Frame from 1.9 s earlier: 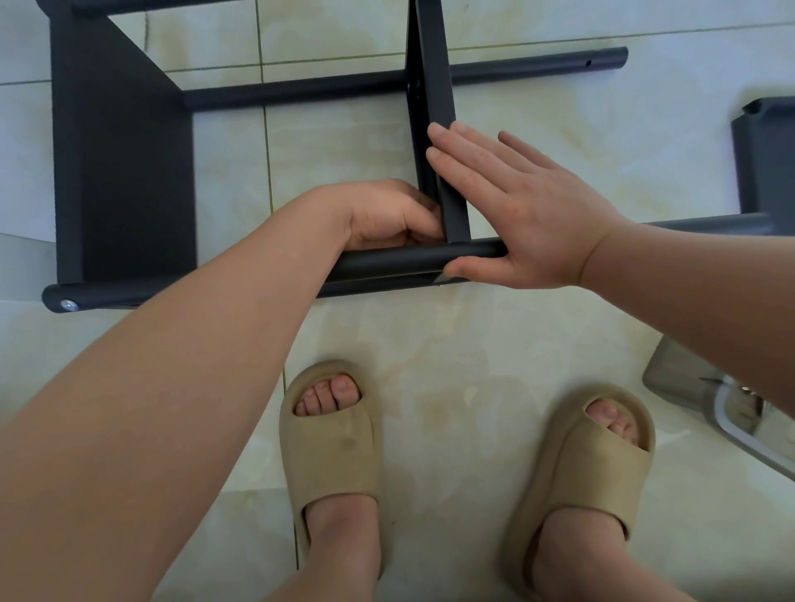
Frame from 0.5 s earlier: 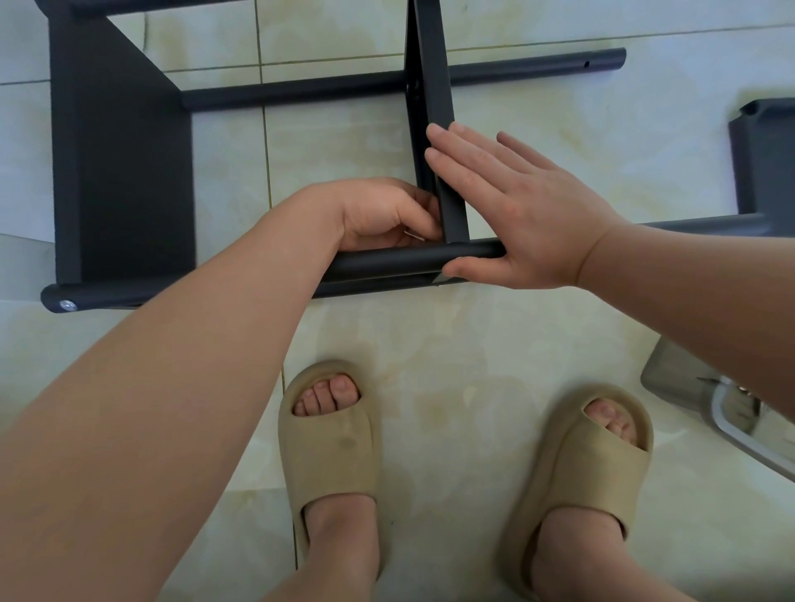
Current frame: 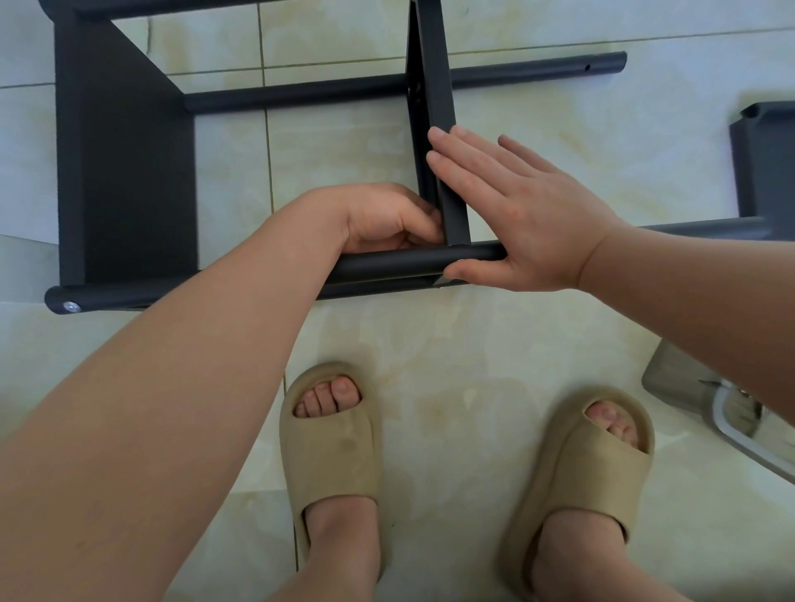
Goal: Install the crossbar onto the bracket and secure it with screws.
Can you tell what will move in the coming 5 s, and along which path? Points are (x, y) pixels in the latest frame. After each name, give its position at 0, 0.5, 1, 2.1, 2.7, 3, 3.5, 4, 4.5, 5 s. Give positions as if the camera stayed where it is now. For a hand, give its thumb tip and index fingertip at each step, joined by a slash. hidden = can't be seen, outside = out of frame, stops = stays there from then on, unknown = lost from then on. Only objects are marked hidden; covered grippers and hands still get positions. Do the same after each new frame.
left hand: (434, 252)/(436, 254) (445, 250)/(458, 262) (433, 252)/(449, 252) (446, 250)/(457, 260) (433, 253)/(453, 254) (443, 246)/(459, 250) (433, 252)/(446, 257) (438, 251)/(458, 251) (435, 250)/(445, 252) (431, 252)/(451, 253)

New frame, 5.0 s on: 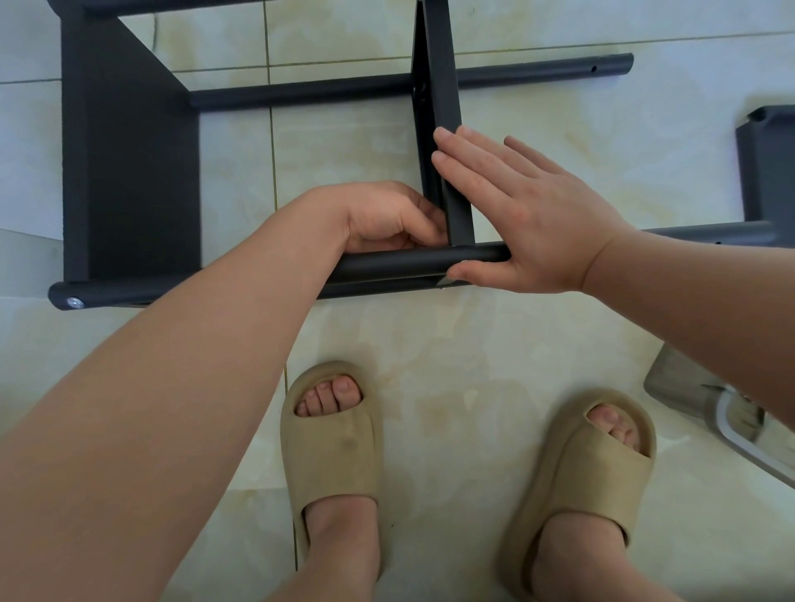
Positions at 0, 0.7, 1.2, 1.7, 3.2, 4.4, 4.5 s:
black metal shelf rack frame: (435, 140) (434, 141) (435, 140) (435, 141) (442, 129) (445, 120) (449, 125)
left hand: (435, 253)/(455, 254) (439, 251)/(456, 254) (443, 245)/(462, 252) (441, 248)/(453, 256) (426, 225)/(409, 233) outside outside
right hand: (449, 260)/(449, 148) (449, 260)/(449, 148) (450, 260)/(447, 149) (449, 260)/(449, 148) (449, 268)/(457, 141) (503, 1)/outside outside

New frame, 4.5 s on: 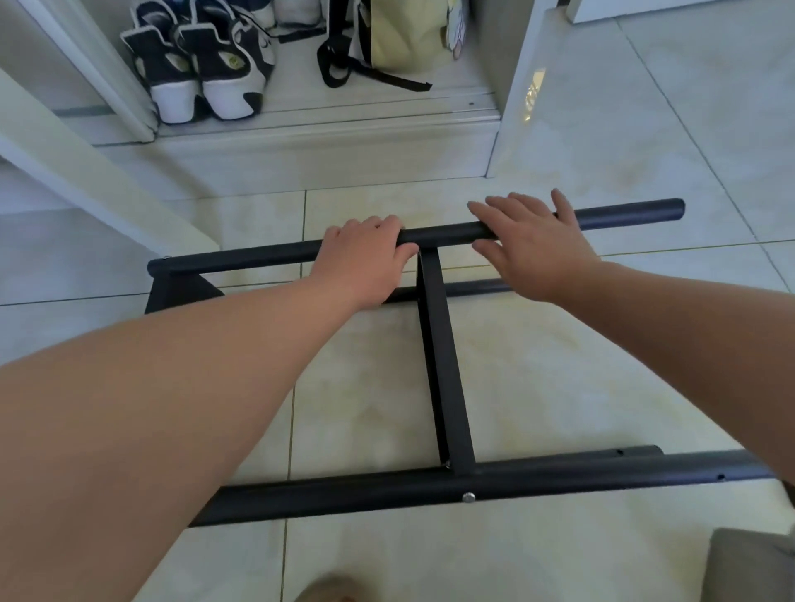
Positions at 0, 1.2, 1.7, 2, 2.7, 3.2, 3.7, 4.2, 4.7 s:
black metal shelf rack frame: (443, 354) (465, 314) (478, 400) (483, 397) (484, 384) (488, 389) (488, 418) stops
left hand: (411, 241)/(395, 239) (472, 322)/(453, 290) (507, 580)/(461, 545) (531, 383)/(505, 409) (538, 401)/(505, 412) (568, 379)/(503, 332) outside outside outside
right hand: (477, 240)/(475, 205) (607, 311)/(631, 269) (664, 574)/(698, 599) (604, 580)/(668, 580) (590, 535)/(629, 518) (771, 570)/(735, 470) outside outside outside

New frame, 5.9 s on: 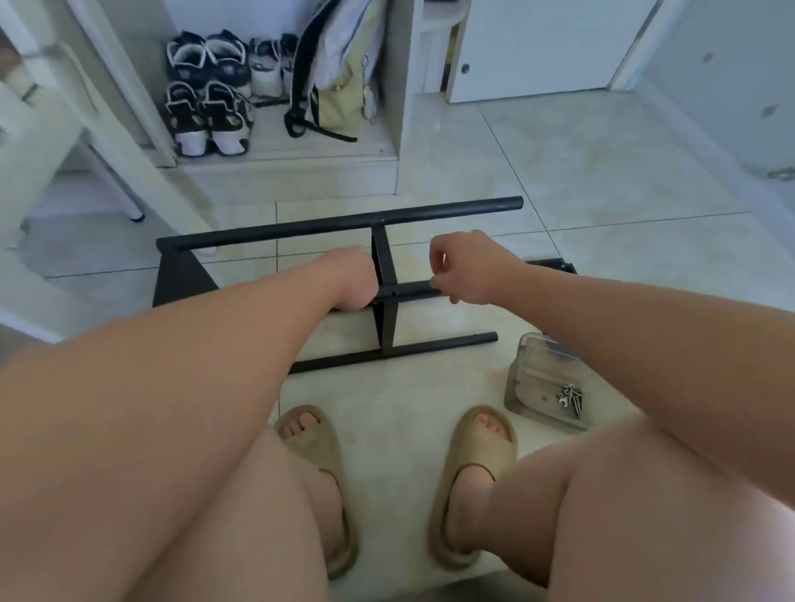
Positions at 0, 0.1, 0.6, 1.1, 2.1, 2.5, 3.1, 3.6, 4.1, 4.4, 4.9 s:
left hand: (368, 285)/(370, 289) (338, 274)/(342, 281) (363, 265)/(357, 280) (376, 274)/(364, 286) (378, 277)/(364, 286) (373, 277)/(372, 287) (368, 277)/(368, 289) (435, 261)/(441, 266) (539, 353)/(541, 360) (532, 390)/(529, 385) (531, 405)/(518, 398)
right hand: (439, 277)/(441, 276) (415, 276)/(417, 276) (409, 281)/(406, 285) (409, 279)/(412, 276) (402, 296)/(401, 295) (396, 295)/(404, 291) (384, 293)/(411, 281) (506, 298)/(502, 278) (616, 371)/(599, 365) (576, 383)/(570, 381) (565, 394)/(561, 393)

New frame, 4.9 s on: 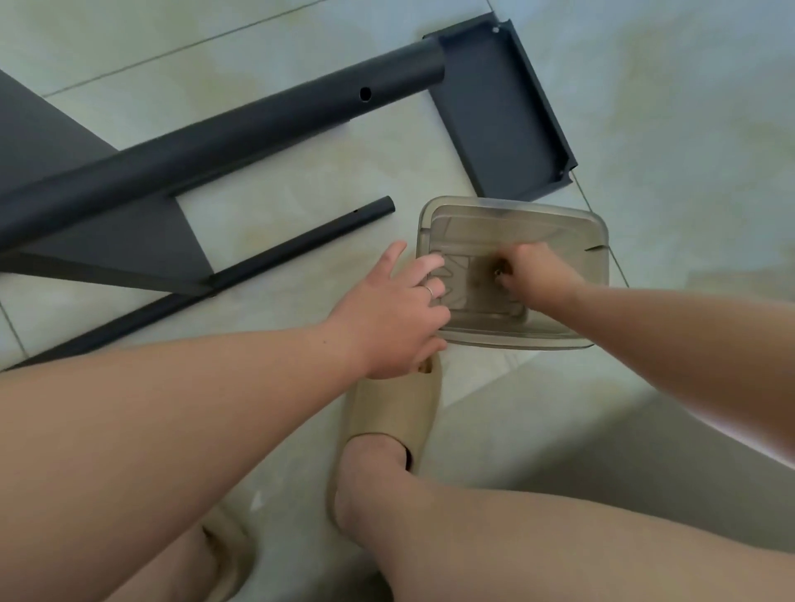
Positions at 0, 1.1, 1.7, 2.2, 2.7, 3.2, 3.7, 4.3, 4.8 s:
black metal shelf rack frame: (106, 223) (106, 223) (106, 223) (80, 174) (92, 171) (204, 275) (207, 291) stops
silver screw: outside outside outside outside outside (98, 451) (118, 493) (108, 504) (115, 499)
left hand: (446, 337)/(429, 319) (192, 341)/(196, 354) unknown
right hand: (505, 273)/(501, 270) (387, 200)/(395, 196) unknown

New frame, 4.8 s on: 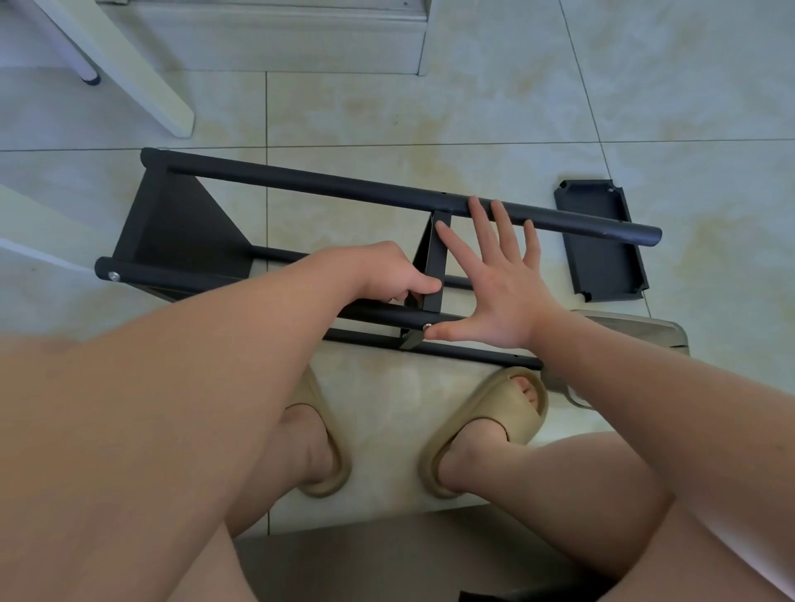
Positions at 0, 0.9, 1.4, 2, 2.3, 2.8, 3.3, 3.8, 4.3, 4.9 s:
left hand: (436, 283)/(401, 294) (437, 283)/(402, 294) (409, 284)/(416, 292) (402, 289)/(423, 282) (423, 287)/(423, 287) (417, 300)/(426, 299) (417, 308)/(419, 310) (415, 306)/(425, 313) stops

